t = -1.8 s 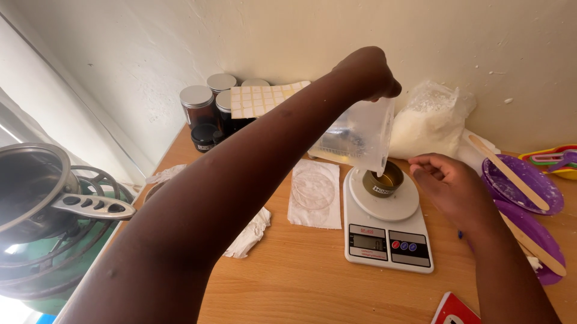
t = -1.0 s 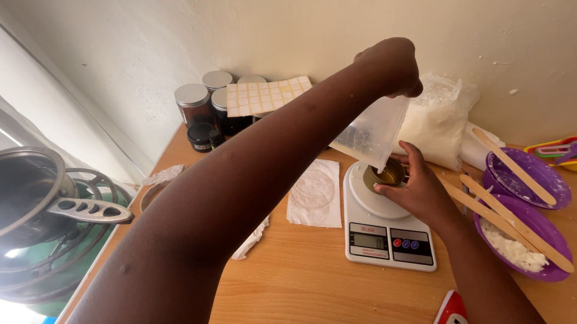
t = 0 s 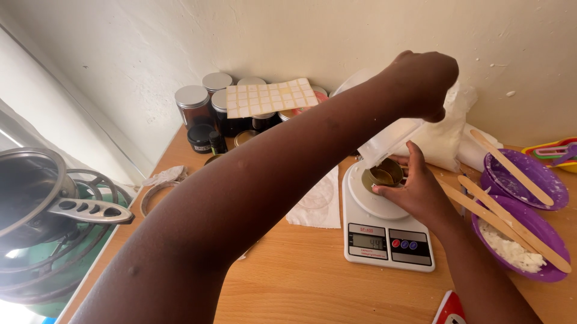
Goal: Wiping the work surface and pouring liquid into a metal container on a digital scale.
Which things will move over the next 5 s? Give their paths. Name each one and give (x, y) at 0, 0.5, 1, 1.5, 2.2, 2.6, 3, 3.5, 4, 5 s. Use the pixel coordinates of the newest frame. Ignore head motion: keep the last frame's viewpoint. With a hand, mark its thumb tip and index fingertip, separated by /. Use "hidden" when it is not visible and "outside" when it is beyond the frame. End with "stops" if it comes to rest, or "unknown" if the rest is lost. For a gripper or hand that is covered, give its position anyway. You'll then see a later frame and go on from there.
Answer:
clear plastic measuring jug: (381, 115) (387, 112) (392, 114) stops
left hand: (435, 108)/(433, 96) (448, 118)/(443, 98) (452, 127)/(454, 107) (446, 128)/(455, 123) (455, 128)/(459, 124) (456, 128)/(460, 124) (455, 131)/(458, 124) (449, 131)/(452, 125) (451, 134)/(451, 127) (455, 135)/(450, 133)
right hand: (374, 189)/(405, 144) (390, 180)/(424, 139) (434, 165)/(439, 132) (438, 167)/(438, 135) (446, 166)/(445, 154) (447, 164)/(444, 147) (444, 166)/(441, 151) (438, 157)/(440, 154) (436, 159)/(440, 151) (439, 162)/(441, 158)

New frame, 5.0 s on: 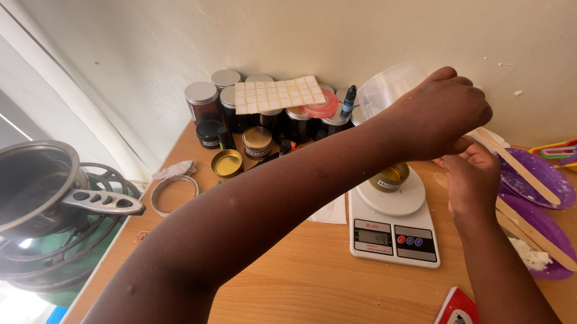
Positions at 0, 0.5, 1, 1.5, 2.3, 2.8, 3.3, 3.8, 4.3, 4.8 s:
clear plastic measuring jug: (403, 111) (403, 111) (403, 111) (402, 112) (405, 109) (407, 108) (409, 108) (412, 107) (412, 108) (389, 119)
left hand: (461, 133)/(457, 131) (460, 133)/(458, 129) (458, 131)/(456, 130) (458, 133)/(457, 131) (463, 129)/(463, 129) (465, 132)/(469, 129) (470, 134)/(473, 128) (472, 127)/(477, 130) (476, 134)/(480, 133) (449, 138)/(427, 131)
right hand: (444, 160)/(447, 157) (444, 160)/(448, 153) (443, 161)/(447, 157) (440, 157)/(445, 152) (443, 159)/(448, 155) (442, 157)/(453, 158) (442, 155)/(454, 154) (445, 153)/(454, 155) (445, 155)/(456, 157) (437, 148)/(446, 126)

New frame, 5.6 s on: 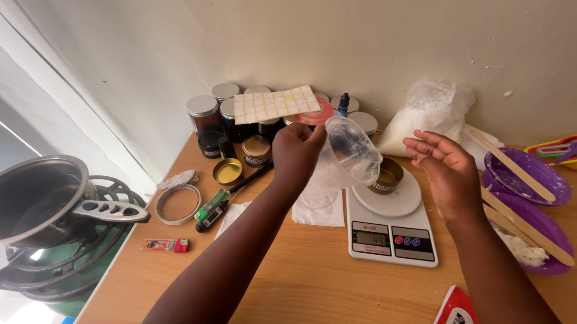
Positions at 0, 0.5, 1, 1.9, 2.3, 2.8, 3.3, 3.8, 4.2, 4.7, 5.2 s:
clear plastic measuring jug: (343, 155) (348, 146) (384, 126) (390, 124) (386, 126) (391, 124) (394, 122) (393, 122) (396, 121) (401, 117) (407, 113)
left hand: (322, 128)/(302, 147) (349, 114)/(327, 132) (425, 142)/(405, 136) (437, 150)/(423, 152) (429, 150)/(416, 157) (440, 153)/(424, 156) (442, 152)/(430, 155) (443, 152)/(428, 155) (443, 152)/(427, 155) (441, 153)/(442, 148) (449, 150)/(442, 144)
right hand: (421, 160)/(416, 134) (427, 154)/(421, 133) (434, 159)/(441, 121) (432, 162)/(428, 129) (424, 163)/(423, 131) (431, 163)/(426, 133) (431, 162)/(429, 133) (432, 161)/(430, 132) (434, 162)/(431, 134) (437, 156)/(434, 135) (432, 153)/(435, 141)

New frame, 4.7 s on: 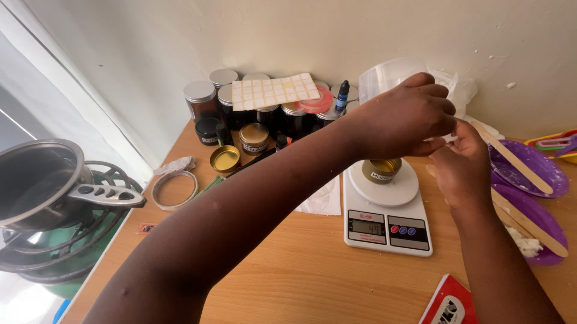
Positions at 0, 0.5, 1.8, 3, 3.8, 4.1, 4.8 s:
right hand: (436, 145)/(434, 123) (431, 142)/(434, 130) (442, 157)/(433, 137) (440, 161)/(432, 140) (441, 157)/(432, 140) (444, 156)/(430, 137) (446, 156)/(431, 135)

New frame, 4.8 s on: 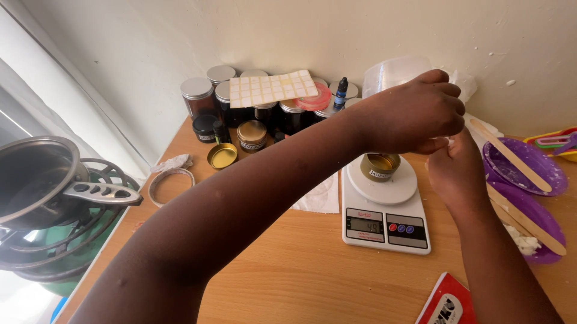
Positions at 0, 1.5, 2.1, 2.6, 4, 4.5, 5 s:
clear plastic measuring jug: (405, 102) (405, 103) (406, 101) (407, 104) (400, 112) stops
left hand: (441, 139)/(436, 136) (441, 140)/(435, 137) (443, 139)/(433, 132) (425, 113)/(418, 66) (352, 159)/(355, 138) stops
right hand: (445, 154)/(430, 133) (446, 154)/(429, 129) (441, 145)/(431, 149) (445, 146)/(446, 125) (431, 163)/(424, 142) (430, 165)/(426, 146) (428, 167)/(422, 150)

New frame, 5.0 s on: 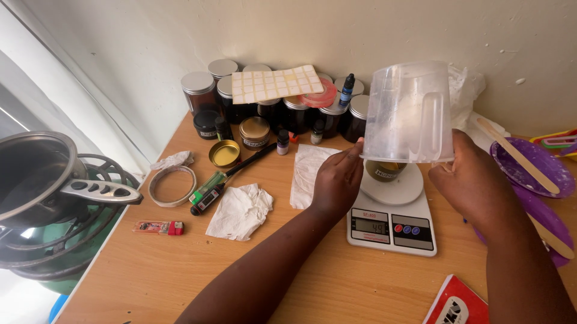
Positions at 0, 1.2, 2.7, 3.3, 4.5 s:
right hand: (439, 169)/(432, 151) (431, 170)/(427, 147) (421, 163)/(425, 146) (417, 161)/(424, 148) (422, 169)/(428, 152)

